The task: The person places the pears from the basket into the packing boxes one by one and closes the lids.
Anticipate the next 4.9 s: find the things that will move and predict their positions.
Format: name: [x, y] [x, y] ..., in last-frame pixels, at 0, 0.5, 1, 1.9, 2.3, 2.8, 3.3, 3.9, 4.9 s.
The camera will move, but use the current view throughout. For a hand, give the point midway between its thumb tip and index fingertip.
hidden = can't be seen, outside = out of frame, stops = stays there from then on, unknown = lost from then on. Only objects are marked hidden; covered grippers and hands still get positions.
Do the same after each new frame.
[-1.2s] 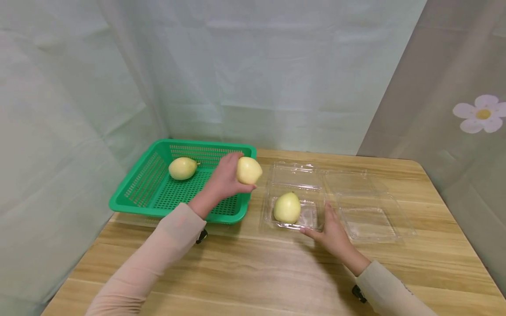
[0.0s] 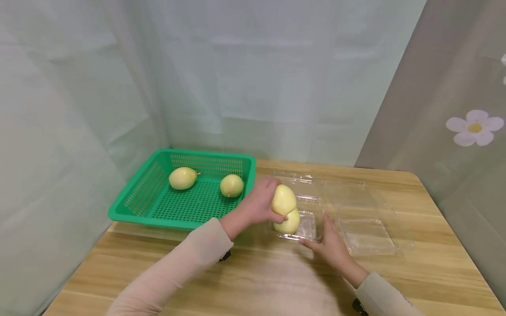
pale yellow pear: [283, 200] [295, 207] [305, 213] [311, 217] [311, 220] stops
left hand: [275, 203] [287, 210] [298, 215] [303, 218] [303, 221] [303, 221] [304, 219] [302, 206] [270, 173]

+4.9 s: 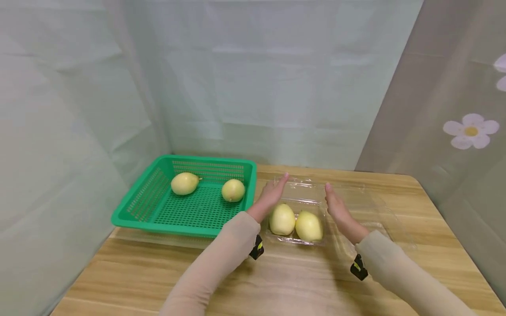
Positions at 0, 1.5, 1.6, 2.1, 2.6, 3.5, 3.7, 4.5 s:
left hand: [270, 177] [272, 183] [272, 185] [270, 184] [270, 179] [267, 173] [265, 172] [260, 173]

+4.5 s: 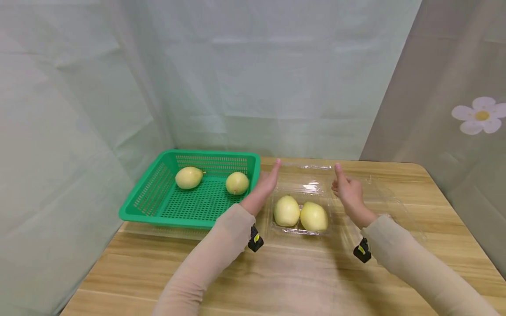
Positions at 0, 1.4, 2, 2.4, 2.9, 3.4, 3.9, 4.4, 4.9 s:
left hand: [263, 167] [261, 183] [263, 195] [264, 203] [262, 214] [263, 220] [267, 225] stops
right hand: [329, 172] [333, 189] [328, 204] [329, 210] [325, 224] [325, 226] [321, 230] stops

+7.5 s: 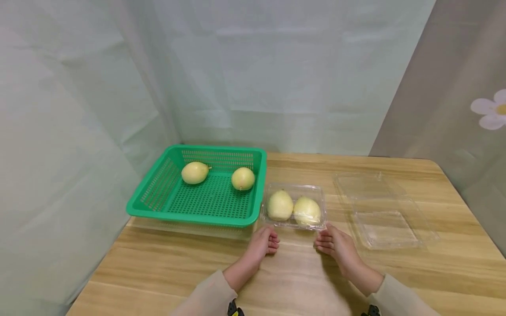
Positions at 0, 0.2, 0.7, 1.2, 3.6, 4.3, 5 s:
clear plastic clamshell box: [381, 210] [381, 210] [381, 210] [381, 210] [363, 207] stops
left hand: [266, 233] [276, 234] [304, 234] [333, 219] [342, 224] [334, 220] [334, 221]
right hand: [315, 230] [319, 230] [332, 216] [363, 197] unknown

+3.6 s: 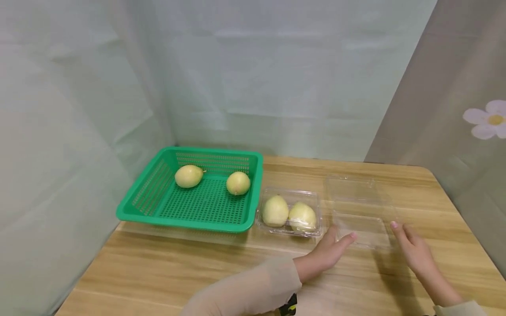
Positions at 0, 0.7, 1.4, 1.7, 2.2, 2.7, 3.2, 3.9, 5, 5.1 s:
left hand: [338, 230] [330, 226] [331, 227] [331, 227] [334, 219] [334, 204] [325, 188] [297, 167] [257, 157] [254, 157]

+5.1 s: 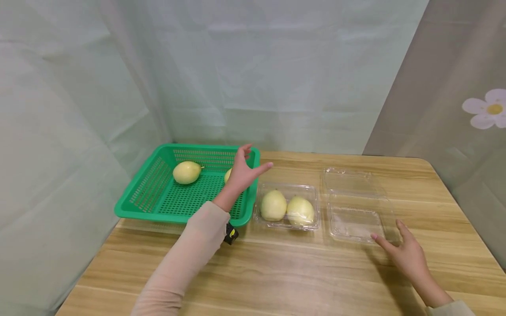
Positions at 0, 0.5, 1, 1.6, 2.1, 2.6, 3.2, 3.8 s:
left hand: [252, 153] [241, 155] [233, 160] [228, 165] [227, 170] [229, 177] [229, 179] [231, 183]

